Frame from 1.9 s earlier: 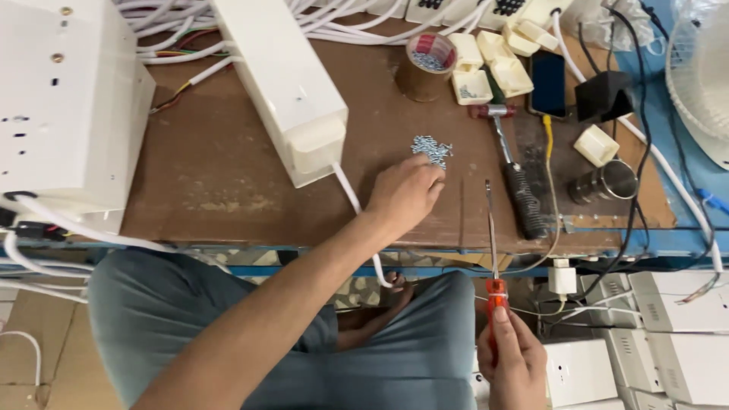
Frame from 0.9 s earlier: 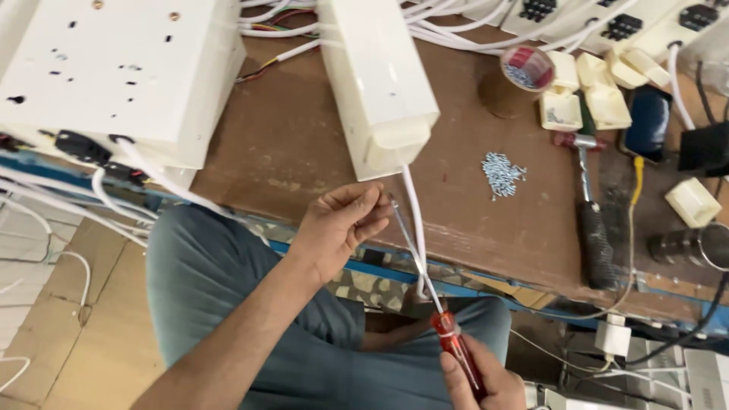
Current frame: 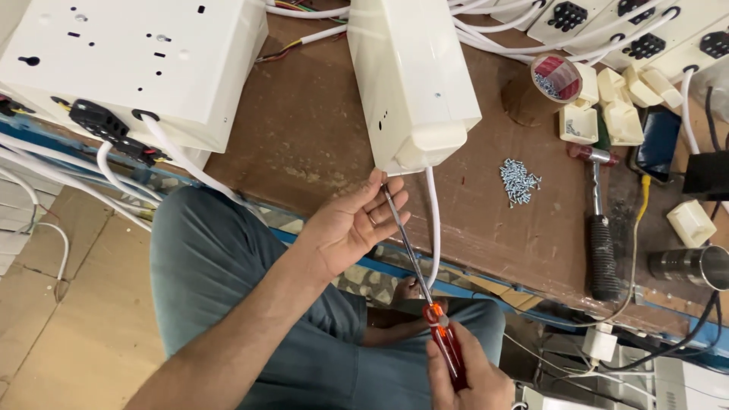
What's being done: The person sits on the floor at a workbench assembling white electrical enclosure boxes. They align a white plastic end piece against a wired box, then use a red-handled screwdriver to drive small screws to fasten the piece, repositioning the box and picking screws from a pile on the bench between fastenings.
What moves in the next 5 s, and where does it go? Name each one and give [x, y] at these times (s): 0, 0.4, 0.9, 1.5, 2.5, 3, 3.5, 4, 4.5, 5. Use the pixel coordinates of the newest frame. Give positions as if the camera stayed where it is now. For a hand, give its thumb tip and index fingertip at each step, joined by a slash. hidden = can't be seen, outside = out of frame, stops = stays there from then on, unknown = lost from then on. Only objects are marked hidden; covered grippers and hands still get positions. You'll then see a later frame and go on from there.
red-handled screwdriver: [427, 296] [426, 298] [430, 299] [445, 312] hidden hidden hidden [487, 300] [490, 298] [454, 280]
white enclosure box with end cap: [410, 77] [410, 77] [410, 77] [403, 75] [410, 74] [415, 79] [417, 79] [421, 80] [429, 81] [415, 56]
left hand: [375, 180]/[385, 179] [374, 174]/[384, 174] [386, 181]/[397, 184] [412, 159]/[423, 170] [416, 162]/[426, 165] [419, 162]/[428, 159] [424, 168]/[432, 166] [425, 170]/[436, 170] [432, 176]/[435, 167] [426, 198]/[453, 214]
right hand: [433, 345]/[454, 321] [431, 345]/[448, 320] [433, 344]/[449, 321] [451, 357]/[454, 341] unknown

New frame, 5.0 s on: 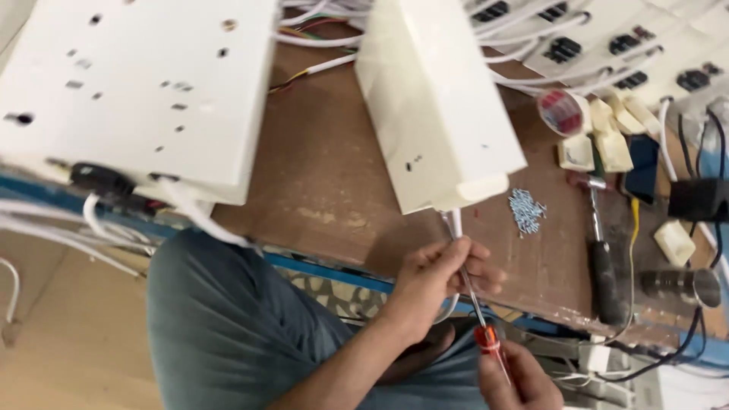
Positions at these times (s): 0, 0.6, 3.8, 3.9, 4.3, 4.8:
red-handled screwdriver: [480, 319] [447, 310] hidden [440, 307] [437, 311] [454, 314]
left hand: [461, 243]/[487, 258] [455, 231]/[480, 243] [460, 214]/[479, 226] [463, 218]/[481, 229] [451, 214]/[468, 225] [452, 210]/[470, 225]
right hand: [504, 355]/[484, 349] [454, 377]/[465, 353] unknown

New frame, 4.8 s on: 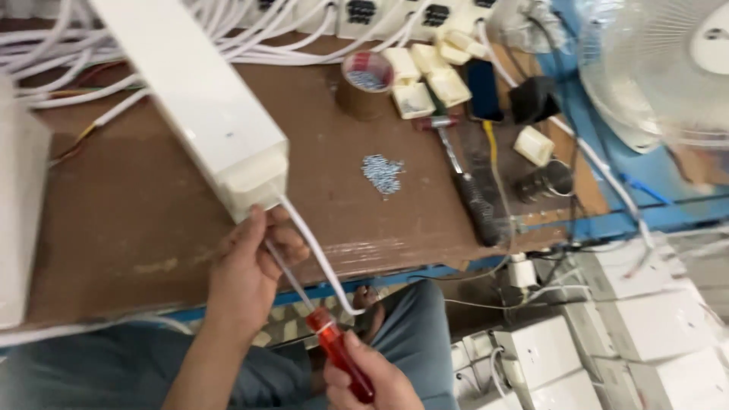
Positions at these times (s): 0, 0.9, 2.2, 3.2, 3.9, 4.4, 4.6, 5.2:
red-handled screwdriver: [312, 310] [307, 301] [346, 282] [351, 269] [349, 269] [346, 273] [342, 274] [322, 300]
left hand: [255, 214]/[284, 219] [248, 211]/[277, 217] [281, 191]/[306, 199] [275, 182]/[312, 187] [278, 184]/[310, 191] [286, 184]/[308, 192] [281, 183]/[308, 191] [238, 221]/[277, 222]
right hand: [355, 335]/[343, 371] [334, 339]/[338, 377] [376, 323]/[381, 304] [388, 304]/[365, 305] [396, 293]/[373, 325] [392, 293]/[368, 333] [385, 296]/[364, 338] [350, 340]/[343, 348]

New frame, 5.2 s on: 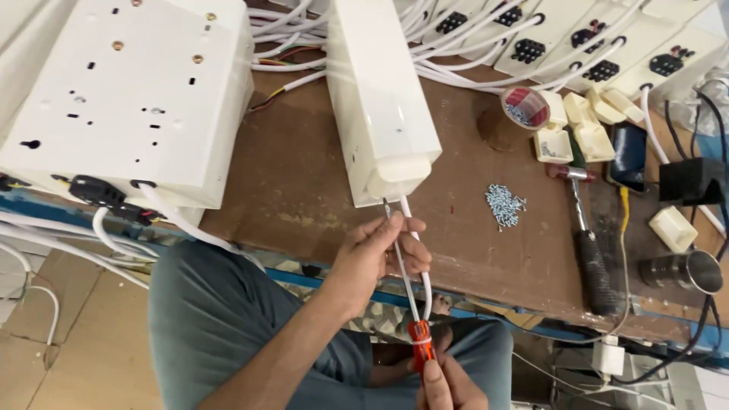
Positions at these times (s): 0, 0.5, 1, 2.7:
red-handled screwdriver: [415, 313] [406, 309] [398, 311] [454, 299]
white enclosure box with end cap: [380, 97] [380, 97] [380, 97] [385, 80]
left hand: [393, 217]/[421, 230] [386, 207]/[413, 219] [384, 205]/[411, 217] [408, 166]/[414, 184]
right hand: [433, 362]/[420, 367] [411, 353]/[420, 342] [408, 352]/[406, 347] [448, 367]/[453, 351]

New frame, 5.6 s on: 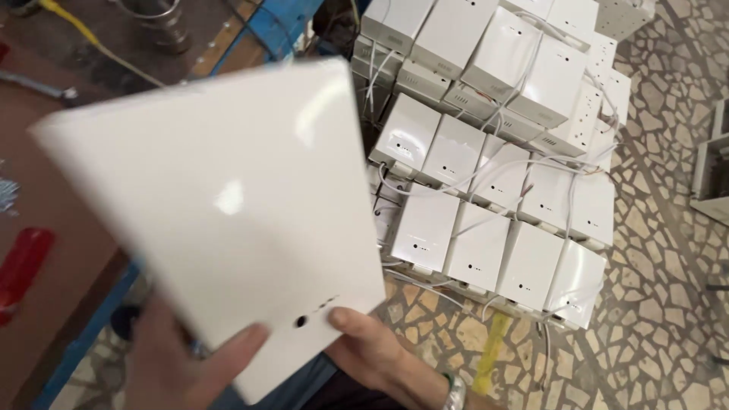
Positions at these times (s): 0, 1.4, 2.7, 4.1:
white enclosure box with end cap: [233, 216] [302, 154] [291, 87] [291, 87]
left hand: [252, 378]/[224, 331] [302, 214]/[315, 212] [290, 242]/[306, 236] [263, 231]/[283, 226]
right hand: [327, 321]/[296, 285] [332, 144]/[322, 148] [402, 88]/[399, 86] [384, 73]/[386, 64]

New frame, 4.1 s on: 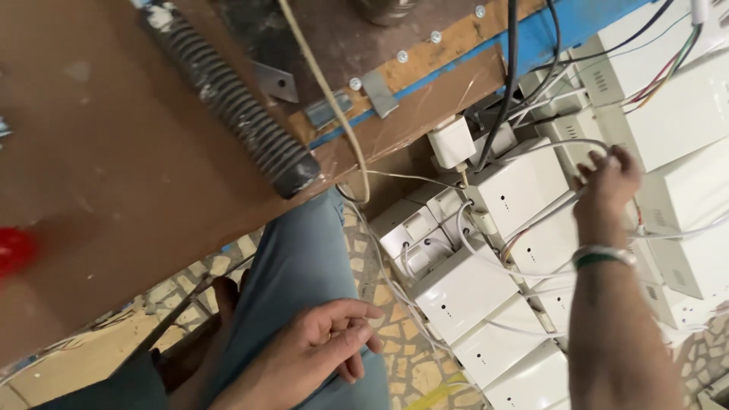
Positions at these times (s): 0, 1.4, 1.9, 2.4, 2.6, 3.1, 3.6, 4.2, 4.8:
red-handled screwdriver: [11, 251] [11, 251] [11, 251] [11, 251] [11, 251] [11, 251] [11, 251] [11, 251] [186, 242]
left hand: [360, 328]/[380, 317] outside unknown

